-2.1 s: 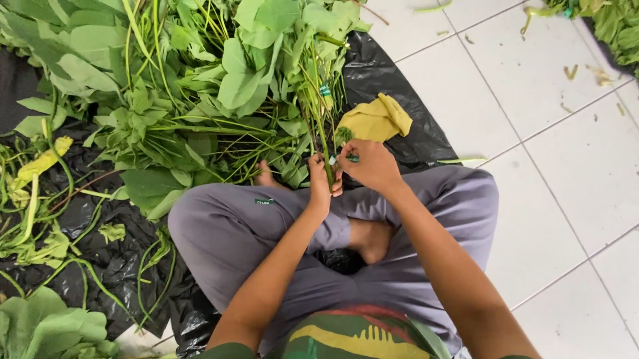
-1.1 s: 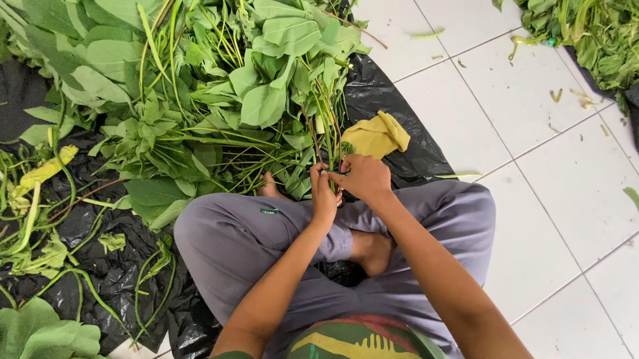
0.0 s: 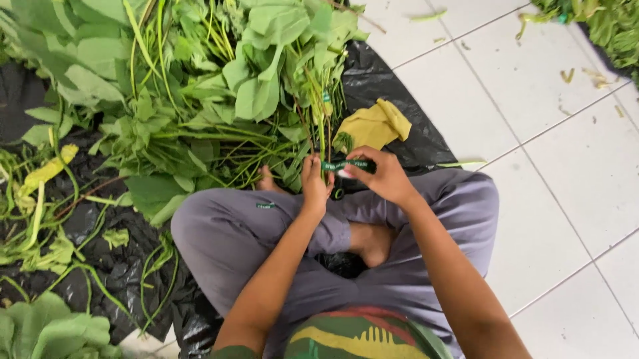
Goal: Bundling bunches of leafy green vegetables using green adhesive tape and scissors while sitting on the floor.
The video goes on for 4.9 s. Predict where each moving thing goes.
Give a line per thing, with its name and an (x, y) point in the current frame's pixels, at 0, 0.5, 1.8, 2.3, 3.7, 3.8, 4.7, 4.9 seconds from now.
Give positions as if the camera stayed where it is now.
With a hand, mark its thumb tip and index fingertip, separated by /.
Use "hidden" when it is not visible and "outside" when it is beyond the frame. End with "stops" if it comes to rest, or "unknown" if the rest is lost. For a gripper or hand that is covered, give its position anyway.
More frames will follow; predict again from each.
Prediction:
bunch of leafy greens with long stems: (295, 75) (295, 81) (310, 70) (313, 70) (309, 78) (309, 78) (303, 82) (302, 81)
roll of green printed tape: (357, 167) (359, 168) (332, 166) (335, 171) (325, 169) (322, 167) (330, 166) (339, 165)
left hand: (313, 158)/(322, 158) (308, 157)/(320, 155) (343, 161)/(335, 158) (350, 166)/(340, 162) (330, 160)/(327, 170) (327, 157)/(324, 169) (346, 161)/(343, 157) (351, 161)/(352, 154)
right hand: (349, 167)/(347, 158) (350, 169)/(350, 160) (359, 175)/(344, 169) stops

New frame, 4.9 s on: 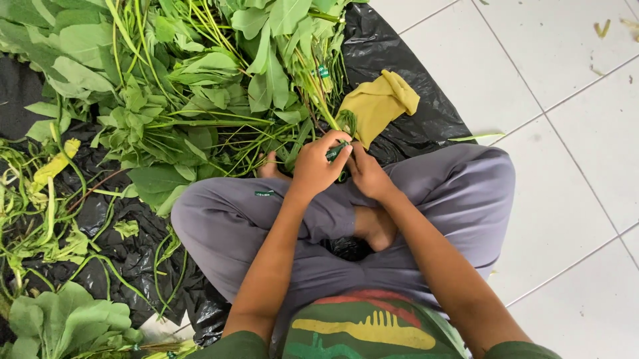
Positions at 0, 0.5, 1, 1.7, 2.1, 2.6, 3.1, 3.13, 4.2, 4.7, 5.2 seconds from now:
bunch of leafy greens with long stems: (295, 55) (291, 50) (293, 37) (294, 30) (299, 31) (297, 34) (287, 32) (285, 32) (251, 74) (243, 94) (251, 101)
roll of green printed tape: (335, 152) (346, 139) (355, 129) (366, 117) (356, 117) (349, 120) (355, 116) (357, 116) (323, 129) (314, 129) (314, 132)
scissors with black and green handles: (342, 175) hidden hidden hidden hidden hidden hidden hidden (280, 177) (283, 176) (273, 179)
left hand: (349, 146)/(351, 139) (370, 137)/(364, 128) (332, 138)/(336, 137) (333, 135)/(331, 132) (327, 133)/(325, 129) (327, 136)/(321, 130) (317, 136)/(312, 131) (316, 137)/(312, 131) (255, 153)/(247, 138) (235, 148)/(236, 139) (230, 149)/(231, 138)
right hand: (346, 155)/(347, 155) (352, 151)/(349, 169) (351, 138)/(343, 160) (352, 133)/(345, 145) (351, 135)/(346, 150) (337, 174)/(345, 158) (338, 168)/(344, 162) (338, 166)/(344, 160) (290, 166)/(276, 169) (282, 192)/(286, 183) (276, 191)/(286, 192)

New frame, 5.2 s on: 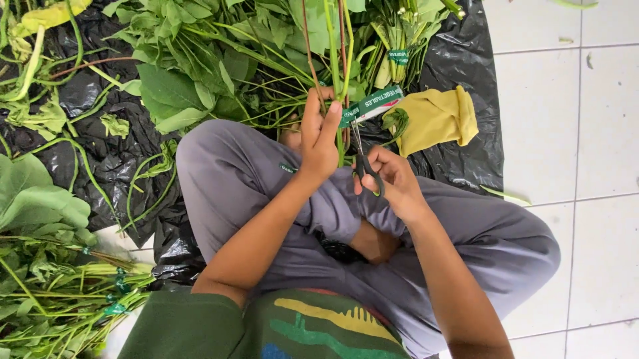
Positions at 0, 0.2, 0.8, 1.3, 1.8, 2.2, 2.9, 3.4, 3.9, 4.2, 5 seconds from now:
bunch of leafy greens with long stems: (329, 30) (333, 29) (324, 27) (334, 17) outside (103, 94) (66, 258) (55, 274) (55, 274) (55, 274) hidden
roll of green printed tape: (378, 104) (380, 106) (389, 138) (389, 138) (389, 138) (389, 138) (389, 138) (389, 138) (389, 138) (389, 138) (399, 141)
scissors with black and green handles: (362, 160) (362, 156) (365, 146) (377, 145) hidden hidden hidden hidden (376, 140) (376, 140) (390, 129)
loose green leaf: hidden hidden hidden hidden hidden hidden hidden hidden hidden (374, 73) (406, 67)
left hand: (335, 101)/(342, 88) (339, 106)/(345, 99) (328, 99)/(335, 100) (344, 109)/(356, 103) (297, 166)/(298, 141) (67, 316)/outside outside (116, 267)/(92, 257) (334, 125)/(331, 119) (373, 111)/(373, 105) (416, 87)/(395, 84)
right hand: (360, 174)/(361, 175) (358, 168)/(359, 173) (367, 159)/(369, 160) (387, 150)/(379, 146) (326, 159)/(314, 153) (139, 295)/(110, 292) (79, 349)/(50, 339) (96, 247)/(81, 252) (420, 110)/(414, 104) (411, 133)/(414, 115) (407, 138)/(411, 123)

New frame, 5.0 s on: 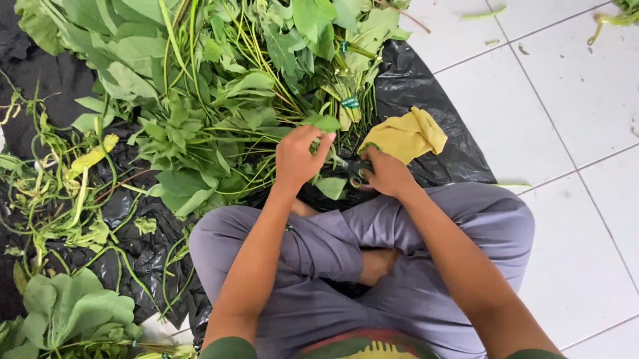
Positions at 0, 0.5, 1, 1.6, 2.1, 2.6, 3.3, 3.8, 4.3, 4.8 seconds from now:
scissors with black and green handles: (353, 170) (370, 151) (361, 173) (361, 173) (361, 173) (361, 173) (361, 173) (365, 165) (369, 167) (372, 169)
bunch of leafy greens with long stems: (319, 20) (319, 20) (319, 20) (319, 20) (293, 39) (300, 73) (331, 62) (276, 76) (295, 73) (305, 91)
short strip of green tape: (342, 47) (342, 47) hidden hidden hidden (354, 164) (366, 181) (326, 135) (331, 144) (350, 157)
loose green leaf: (323, 124) (303, 122) hidden hidden hidden hidden hidden hidden hidden hidden
left hand: (334, 134)/(322, 138) (280, 142)/(290, 137) (315, 128)/(315, 129) (329, 107)/(314, 76) (293, 86)/(295, 59) (293, 87)/(298, 68) (299, 190)/(330, 162) (317, 116)/(330, 122) (331, 133)/(335, 135) (350, 157)/(352, 135)
right hand: (367, 172)/(366, 159) (383, 156)/(382, 152) (379, 137)/(373, 128) (335, 92)/(342, 88) (326, 103)/(341, 94) (385, 182)/(388, 186) (391, 188)/(359, 169) (368, 180)/(373, 172) (371, 185)/(373, 170) (368, 181)/(377, 169)

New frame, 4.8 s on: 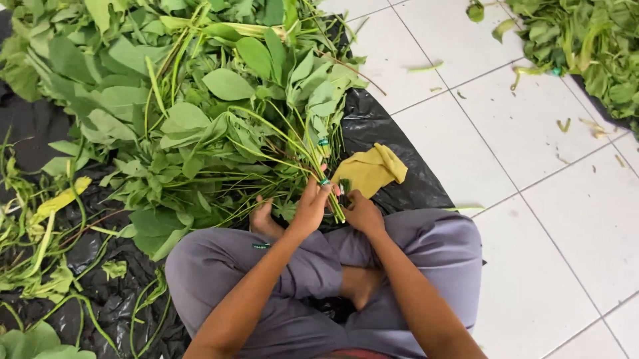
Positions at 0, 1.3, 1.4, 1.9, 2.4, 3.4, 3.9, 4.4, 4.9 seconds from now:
scissors with black and green handles: (346, 199) (325, 216) (326, 215) (325, 213) (328, 207) (344, 199) stops
bunch of leafy greens with long stems: (280, 130) (271, 130) (272, 130) (273, 130) (276, 125) (281, 136) (284, 136) (301, 133) (302, 140)
short strip of green tape: (324, 182) (314, 183) (315, 183) (317, 183) (319, 183) (325, 188) (323, 189) (326, 194) (344, 206)
left hand: (325, 186)/(325, 167) (310, 182)/(322, 183) (312, 187)/(323, 182) (314, 186)/(325, 181) (317, 187)/(325, 185) (322, 188)/(323, 182) (319, 188)/(322, 185) (316, 189)/(322, 184) (335, 211)/(337, 206)
right hand: (344, 210)/(352, 199) (327, 223)/(328, 224) (328, 220)/(328, 222) (322, 223)/(324, 217) (325, 217)/(330, 208) (339, 204)/(336, 206) (341, 204)/(333, 216) (358, 197)/(349, 203) (351, 204)/(347, 210)

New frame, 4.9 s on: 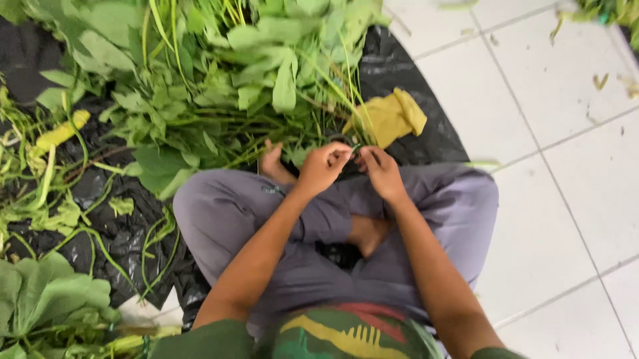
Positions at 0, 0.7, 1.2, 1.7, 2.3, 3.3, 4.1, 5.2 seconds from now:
roll of green printed tape: (339, 146) (339, 146) (339, 146) (339, 146) (339, 146) (342, 123) (337, 106) (348, 123)
short strip of green tape: (355, 151) (359, 196) (352, 206) (351, 216) stops
left hand: (345, 154)/(348, 150) (347, 198)/(352, 193) (343, 197)/(349, 196) (344, 212)/(342, 208) (337, 213)/(335, 216) (348, 149)/(337, 123) (328, 113)/(330, 117) (330, 119)/(330, 135)
right hand: (364, 148)/(358, 156) (366, 195)/(365, 188) (364, 208)/(362, 204) (361, 214)/(357, 210) (373, 203)/(376, 204) (358, 132)/(360, 137) (349, 130)/(344, 138) (371, 131)/(359, 130)

